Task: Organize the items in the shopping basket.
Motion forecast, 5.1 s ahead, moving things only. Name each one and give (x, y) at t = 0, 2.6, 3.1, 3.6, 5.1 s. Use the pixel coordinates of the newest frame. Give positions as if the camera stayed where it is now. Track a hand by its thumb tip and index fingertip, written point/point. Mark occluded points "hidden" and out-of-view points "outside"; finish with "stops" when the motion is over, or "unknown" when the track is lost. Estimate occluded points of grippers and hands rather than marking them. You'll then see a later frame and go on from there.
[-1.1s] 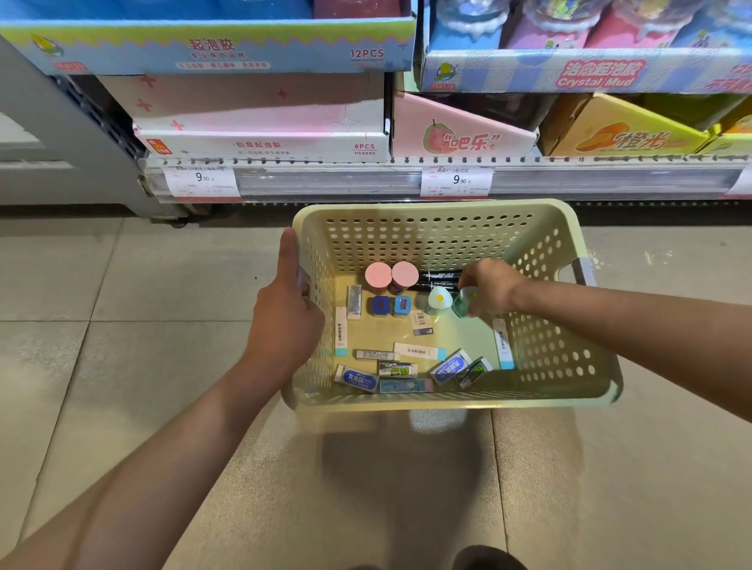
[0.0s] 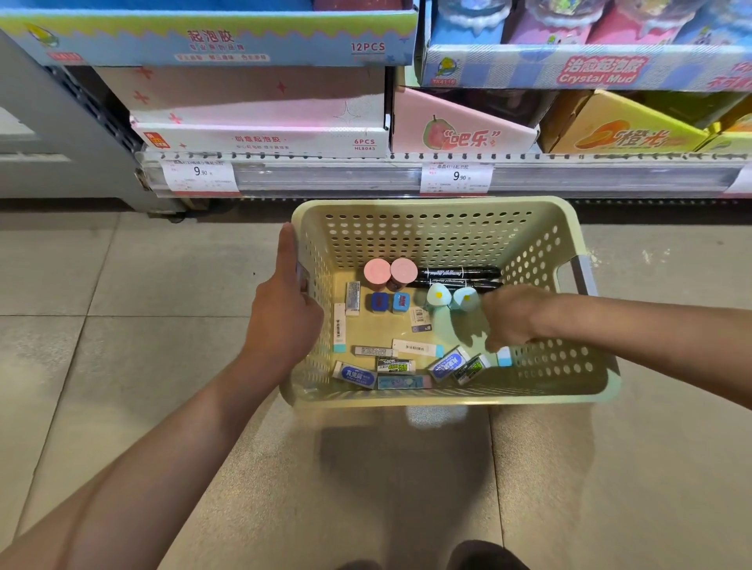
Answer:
black and green eraser: (395, 365) (395, 365) (388, 366) (395, 360) (484, 373)
long white eraser with teal tip: (417, 348) (408, 337) hidden hidden (405, 335)
right hand: (487, 351)/(491, 323) (436, 357)/(438, 352) (404, 367)/(408, 357) (404, 360)/(398, 353) (485, 343)/(471, 339)

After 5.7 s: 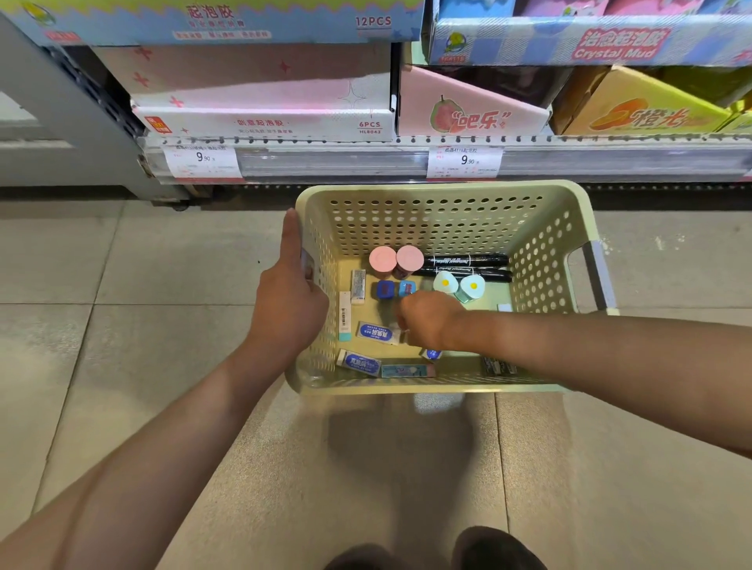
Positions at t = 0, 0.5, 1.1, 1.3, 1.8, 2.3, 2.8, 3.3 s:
black and green eraser: (358, 286) (358, 286) hidden hidden hidden (418, 314) (475, 344) (476, 360)
right hand: (409, 329)/(407, 319) (453, 338)/(437, 339) (358, 292)/(352, 290) (352, 294)/(346, 286) (349, 295)/(343, 284) (418, 308)/(413, 315) (478, 341)/(472, 324) (475, 330)/(466, 331)

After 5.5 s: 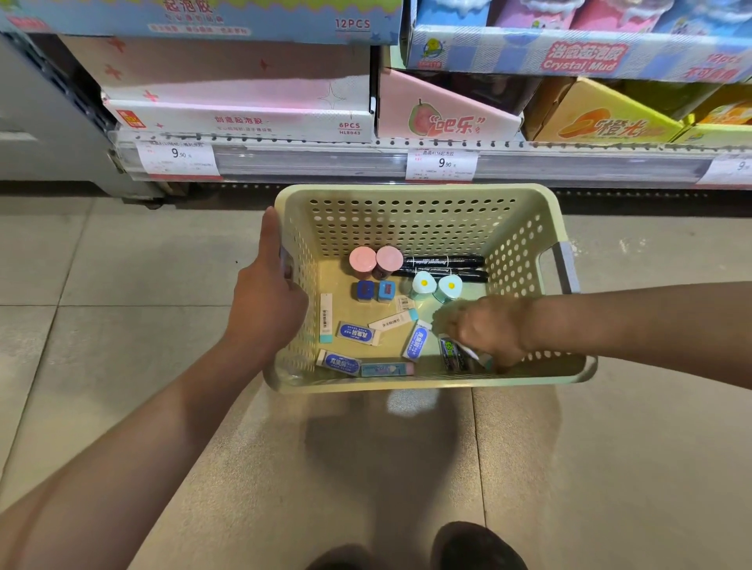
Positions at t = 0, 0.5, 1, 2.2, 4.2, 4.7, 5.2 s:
blue-label white eraser: (357, 333) (357, 333) (357, 333) (357, 333) (357, 333) (351, 331) (370, 346)
long white and purple eraser with teal tip: (469, 350) (480, 364) (425, 344) (323, 309) (323, 309) hidden hidden
long teal patterned eraser with pink tip: (388, 369) (388, 369) (388, 369) (388, 369) (365, 345) (322, 310) (322, 310)
right hand: (486, 344)/(475, 335) (463, 352)/(443, 335) (432, 363)/(399, 324) (415, 330)/(403, 338) (369, 345)/(373, 347) (362, 332)/(365, 328) (382, 347)/(381, 336)

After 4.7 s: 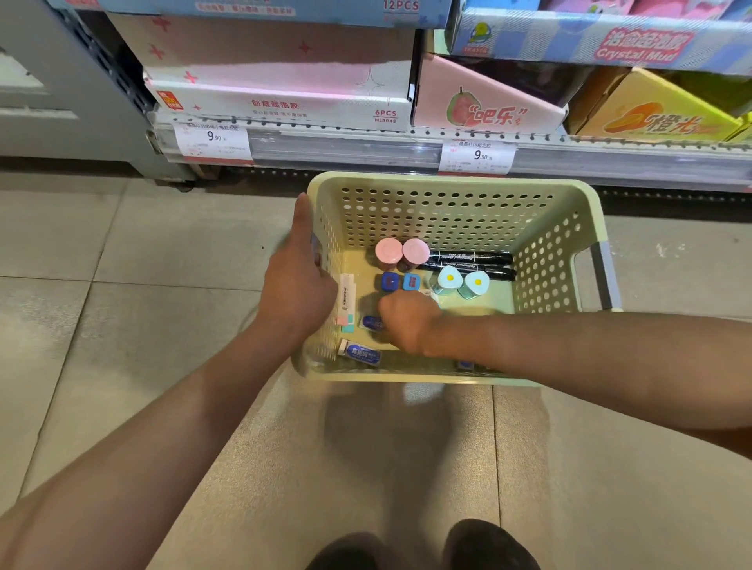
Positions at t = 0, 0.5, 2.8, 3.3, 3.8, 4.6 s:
blue-label white eraser: (374, 322) (392, 338) hidden (451, 358) stops
blue-label white eraser: (361, 353) (361, 353) (357, 349) (400, 345) (432, 343) (433, 359)
right hand: (384, 323)/(388, 320) (404, 340)/(404, 329) (363, 340)/(347, 329) (404, 327)/(394, 319) (432, 325)/(417, 318) (373, 310)/(383, 304)

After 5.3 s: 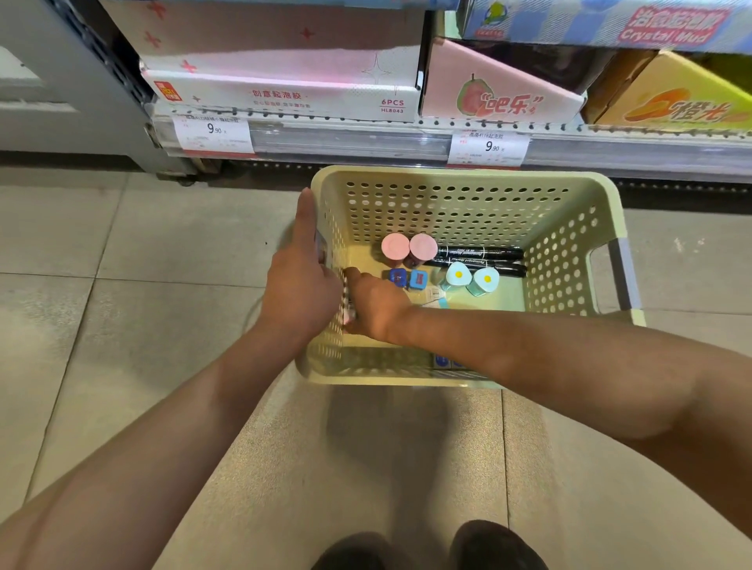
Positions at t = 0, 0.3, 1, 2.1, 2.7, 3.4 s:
long teal patterned eraser with pink tip: (347, 303) (351, 300) (355, 342) stops
right hand: (344, 327)/(349, 281) (353, 308)/(356, 296) (370, 321)/(360, 322) (345, 307)/(347, 273) (359, 296)/(358, 286) (354, 304)/(354, 299)

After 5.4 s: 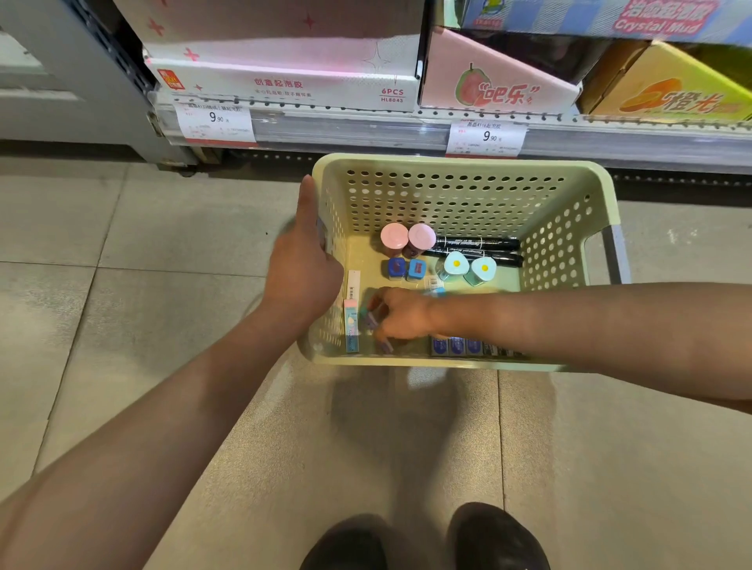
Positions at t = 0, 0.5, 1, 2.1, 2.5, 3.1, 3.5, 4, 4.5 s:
long white and purple eraser with teal tip: (377, 330) (369, 328) (362, 335) (365, 330) stops
long white and purple eraser with teal tip: (354, 288) (354, 288) (354, 288) (354, 285) (354, 285) (376, 318) (381, 321) (377, 331) (374, 332)
right hand: (377, 335)/(369, 312) (370, 323)/(372, 315) (361, 308)/(365, 300) (340, 312)/(344, 279) (362, 270)/(356, 266) (383, 317)/(375, 308) (399, 310)/(385, 291) (383, 316)/(364, 287) (373, 319)/(350, 286)

